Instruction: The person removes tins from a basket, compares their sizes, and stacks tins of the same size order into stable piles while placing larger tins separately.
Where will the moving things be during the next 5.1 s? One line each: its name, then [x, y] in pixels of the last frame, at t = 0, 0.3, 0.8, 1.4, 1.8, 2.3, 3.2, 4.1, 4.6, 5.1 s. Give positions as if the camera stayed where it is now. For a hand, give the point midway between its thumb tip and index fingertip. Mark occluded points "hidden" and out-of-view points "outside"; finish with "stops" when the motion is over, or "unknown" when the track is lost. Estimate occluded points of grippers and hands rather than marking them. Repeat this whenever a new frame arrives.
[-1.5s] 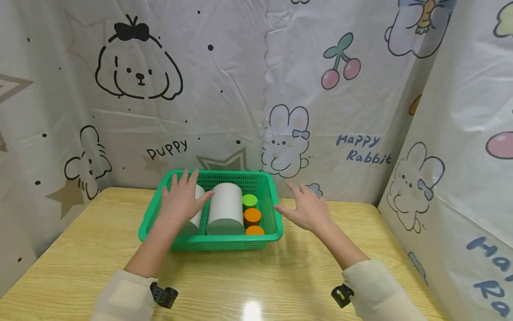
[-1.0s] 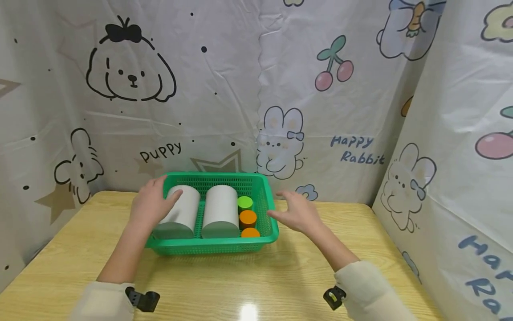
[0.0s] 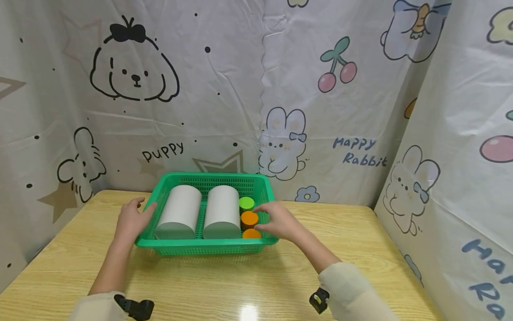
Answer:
small orange tin: [252, 235] [252, 235] [252, 235] [247, 234] [246, 234] [246, 233] [246, 226] [265, 208] [279, 207] [287, 210]
right hand: [254, 219] [248, 222] [244, 230] [243, 231] [244, 233] [244, 234] [244, 225] [260, 205] [275, 205] [283, 207]

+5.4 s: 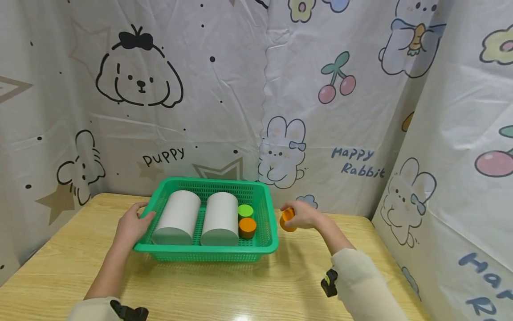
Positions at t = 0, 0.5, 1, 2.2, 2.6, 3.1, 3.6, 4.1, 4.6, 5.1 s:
small orange tin: [288, 219] [286, 223] [284, 227] [283, 229] [283, 228] [282, 227] [283, 228] stops
right hand: [282, 216] [282, 220] [279, 223] [278, 226] [277, 226] [276, 224] [278, 226] [279, 225] [279, 226] [280, 222]

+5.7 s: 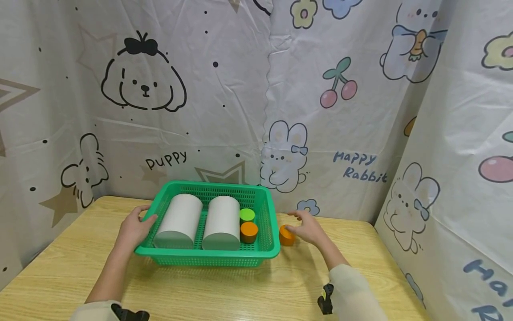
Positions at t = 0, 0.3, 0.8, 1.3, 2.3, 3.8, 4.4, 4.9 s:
right hand: [285, 218] [286, 215] [284, 213] [274, 209] [249, 221] [241, 226] stops

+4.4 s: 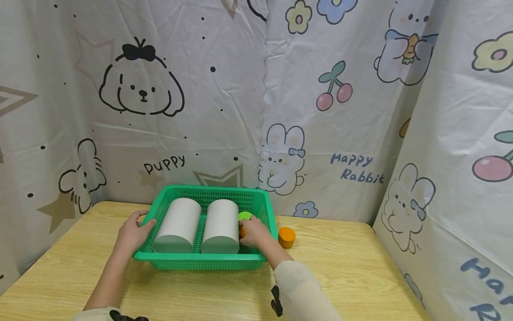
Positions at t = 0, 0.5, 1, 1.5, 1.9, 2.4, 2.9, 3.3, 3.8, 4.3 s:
small orange tin: [243, 232] [243, 233] [242, 234] [242, 232] [243, 230] [247, 224] [252, 219] [257, 217] [263, 217] [269, 218]
right hand: [240, 231] [242, 232] [241, 234] [240, 232] [240, 231] [244, 225] [247, 219] [252, 216] [259, 217] [266, 218]

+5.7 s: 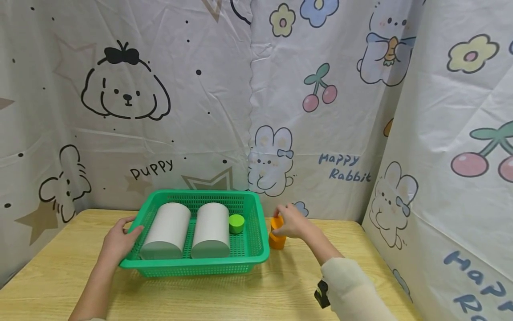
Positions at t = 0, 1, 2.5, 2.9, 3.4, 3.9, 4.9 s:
right hand: [273, 224] [273, 227] [273, 229] [272, 228] [271, 214] [256, 212] [237, 220]

